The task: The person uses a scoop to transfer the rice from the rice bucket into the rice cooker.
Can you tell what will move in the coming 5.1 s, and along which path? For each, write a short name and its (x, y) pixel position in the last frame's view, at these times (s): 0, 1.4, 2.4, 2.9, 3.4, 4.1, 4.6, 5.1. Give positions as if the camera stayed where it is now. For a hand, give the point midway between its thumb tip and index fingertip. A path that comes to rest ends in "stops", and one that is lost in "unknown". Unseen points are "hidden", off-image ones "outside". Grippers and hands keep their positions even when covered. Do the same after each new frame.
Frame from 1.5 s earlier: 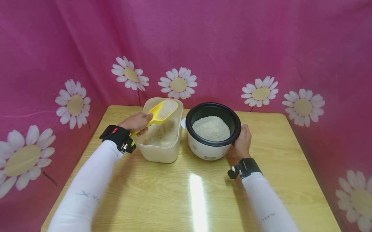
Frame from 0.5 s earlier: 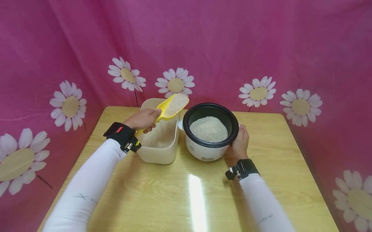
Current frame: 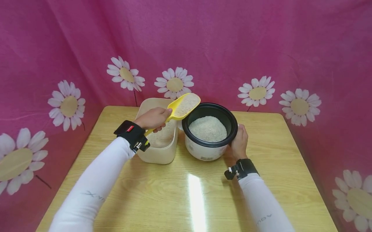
yellow plastic scoop: (183, 107) (196, 106) (199, 110) (201, 112) (203, 113) (203, 108) (201, 106) (186, 92)
left hand: (174, 117) (186, 115) (187, 118) (189, 120) (191, 120) (192, 114) (190, 113) (175, 103)

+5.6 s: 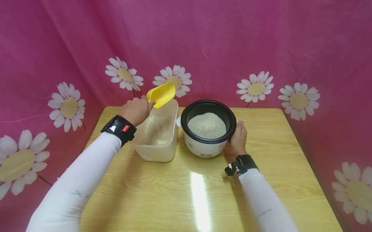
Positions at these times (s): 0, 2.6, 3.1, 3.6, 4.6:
yellow plastic scoop: (160, 95) hidden hidden (159, 125) (161, 125)

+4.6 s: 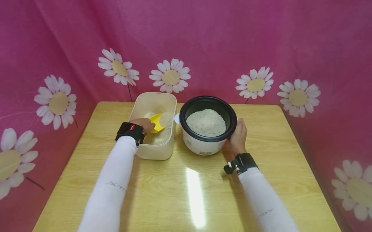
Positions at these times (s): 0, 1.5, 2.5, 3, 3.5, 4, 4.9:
yellow plastic scoop: (158, 122) (161, 123) (161, 123) (161, 121) (160, 117) (160, 112) (153, 110)
left hand: (155, 129) (157, 129) (158, 127) (157, 126) (156, 123) (155, 119) (147, 120)

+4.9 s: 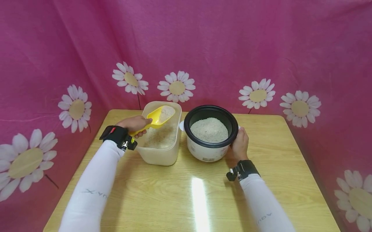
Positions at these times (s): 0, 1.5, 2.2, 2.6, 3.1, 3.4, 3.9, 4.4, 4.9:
yellow plastic scoop: (160, 117) (186, 109) (193, 109) (193, 109) (194, 110) (194, 110) (197, 107) (201, 106) (200, 104)
left hand: (154, 125) (178, 120) (184, 119) (185, 118) (185, 116) (186, 115) (187, 114) stops

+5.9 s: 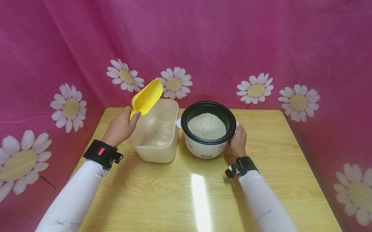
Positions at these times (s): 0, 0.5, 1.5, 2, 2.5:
yellow plastic scoop: (146, 99) (130, 109) (110, 149) (114, 156) (120, 160)
left hand: (141, 113) (126, 123) (107, 161) (110, 168) (113, 171)

